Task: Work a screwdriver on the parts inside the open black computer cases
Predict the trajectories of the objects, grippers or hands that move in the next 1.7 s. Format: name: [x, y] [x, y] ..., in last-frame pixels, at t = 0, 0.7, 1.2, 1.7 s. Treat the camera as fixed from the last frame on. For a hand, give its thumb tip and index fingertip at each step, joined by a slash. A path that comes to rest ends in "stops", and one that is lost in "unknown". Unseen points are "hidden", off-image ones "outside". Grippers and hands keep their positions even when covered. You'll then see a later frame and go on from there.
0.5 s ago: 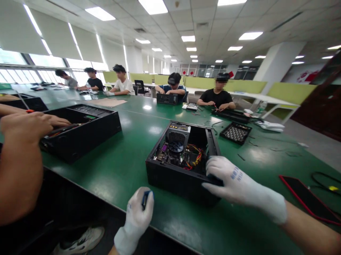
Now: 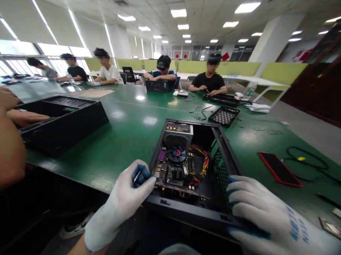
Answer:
open black computer case with red graphics card: [192, 170] [198, 176] stops
dark CPU fan with red label: [176, 154] [177, 156] [178, 155] [199, 146]
right hand: [232, 230]/[235, 222] [187, 171]/[188, 162] [184, 166]/[183, 163] [201, 151]/[203, 149]

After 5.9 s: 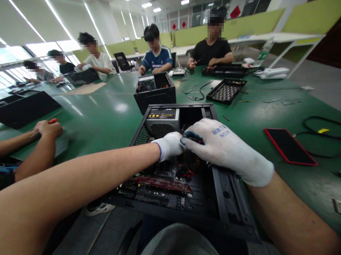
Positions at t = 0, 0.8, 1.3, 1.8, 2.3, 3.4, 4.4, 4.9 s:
open black computer case with red graphics card: [178, 174] [178, 174] [178, 174] [178, 174] [178, 174] [178, 174] [177, 163] [135, 150]
left hand: [186, 149]/[187, 146] [170, 150]/[171, 143] [165, 155]/[169, 148] [165, 153]/[167, 149] [164, 151]/[167, 146] [167, 154]/[168, 147] [181, 146]/[177, 143] [134, 227]/[139, 217]
right hand: [183, 140]/[187, 137] [183, 140]/[187, 136] [183, 140]/[187, 136] [182, 140]/[186, 136] [182, 140]/[186, 134] [183, 138]/[187, 134] [214, 142]/[219, 125] [162, 136]/[170, 120]

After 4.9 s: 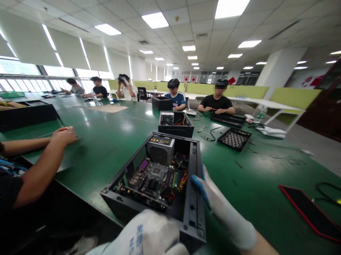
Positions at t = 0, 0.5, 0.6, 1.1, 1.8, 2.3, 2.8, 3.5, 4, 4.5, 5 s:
open black computer case with red graphics card: [159, 181] [77, 135] stops
open black computer case with green motherboard: [175, 125] [175, 125] [175, 125] [173, 130] [187, 174] [200, 203] [206, 211] [207, 210] [205, 208] [206, 210] [206, 211]
CPU fan with light blue blades: hidden hidden hidden hidden [178, 167] [178, 167] [186, 188] [188, 176] [208, 172] [206, 170] [213, 173]
small screwdriver: hidden [149, 214] [151, 210] [152, 212] [142, 221] outside [180, 254] [181, 254] [181, 254] [180, 254] [187, 234]
left hand: outside [155, 205]/[156, 208] [154, 205]/[155, 209] [154, 205]/[155, 208] [151, 212]/[154, 209] [192, 247]/outside [190, 244]/[184, 251] [190, 243]/[184, 253] [190, 244]/[185, 253] [189, 243]/[182, 254] [195, 233]/[193, 219]
right hand: [195, 173]/[197, 158] [147, 141]/[149, 136] [159, 136]/[161, 130] [176, 133]/[178, 129] [198, 207]/[200, 200] outside [188, 200]/[191, 193] [193, 193]/[193, 189] [210, 183]/[213, 182] [206, 174]/[209, 168] [208, 179]/[215, 177]

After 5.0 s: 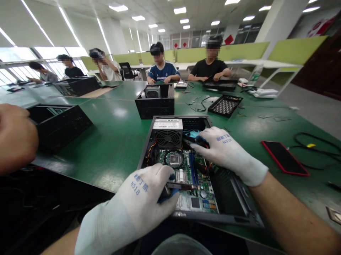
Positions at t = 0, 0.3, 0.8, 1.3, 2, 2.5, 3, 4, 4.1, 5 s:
open black computer case with green motherboard: [189, 170] [189, 170] [189, 170] [189, 170] [189, 170] [189, 170] [189, 170] hidden hidden [55, 127]
open black computer case with dark motherboard: [156, 101] [156, 101] [156, 101] [156, 101] [156, 101] [156, 101] [156, 101] [156, 101] [156, 101] [156, 110]
CPU fan with light blue blades: [195, 138] [196, 138] [198, 136] [198, 137] [195, 137] [195, 136] [199, 135] [121, 121] stops
small screwdriver: [167, 191] hidden hidden hidden hidden hidden hidden [134, 192] [136, 183] [135, 176]
left hand: [174, 189]/[174, 179] [179, 164]/[177, 154] [177, 166]/[178, 155] [175, 163]/[178, 156] [175, 163]/[176, 157] [176, 166]/[178, 156] [183, 162]/[180, 148] [138, 187]/[139, 186] [140, 179]/[140, 181] [138, 171]/[139, 174]
right hand: [191, 144]/[198, 142] [192, 143]/[198, 142] [193, 146]/[198, 142] [194, 146]/[199, 143] [193, 146]/[198, 142] [193, 146]/[199, 143] [205, 137]/[206, 129] unknown

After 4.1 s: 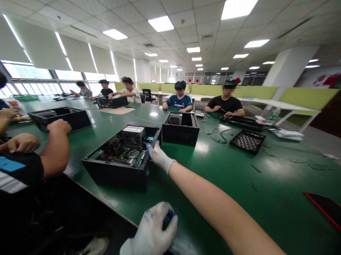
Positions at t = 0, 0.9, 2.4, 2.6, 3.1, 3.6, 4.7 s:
open black computer case with dark motherboard: [181, 128] [181, 137] [243, 218] [245, 220] [247, 218] [245, 218] [233, 219]
dark CPU fan with teal label: hidden hidden [207, 189] [204, 188] [227, 190] [229, 174] [250, 180]
small screwdriver: [167, 220] [162, 209] hidden hidden hidden hidden hidden
left hand: [172, 216]/[172, 218] [166, 203]/[166, 206] outside outside outside outside [201, 199]/[205, 187]

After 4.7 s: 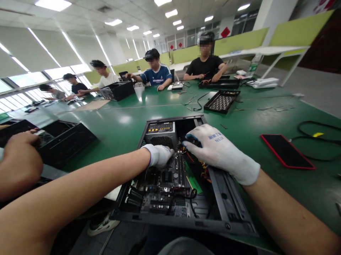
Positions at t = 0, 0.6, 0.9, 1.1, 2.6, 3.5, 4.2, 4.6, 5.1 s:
open black computer case with dark motherboard: [178, 176] [178, 176] [178, 176] [178, 176] [178, 176] [178, 176] [178, 176] [174, 166] [118, 154]
left hand: [164, 166]/[171, 156] [164, 167]/[170, 156] [164, 165]/[168, 158] [165, 164]/[168, 158] [164, 159]/[169, 154] [167, 165]/[170, 157] [175, 161]/[175, 150] [163, 163]/[161, 164] unknown
right hand: [185, 142]/[187, 138] [185, 144]/[188, 140] [185, 144]/[188, 139] [185, 144]/[188, 139] [185, 144]/[188, 139] [185, 144]/[188, 139] [197, 135]/[201, 126] [218, 160]/[217, 145] unknown

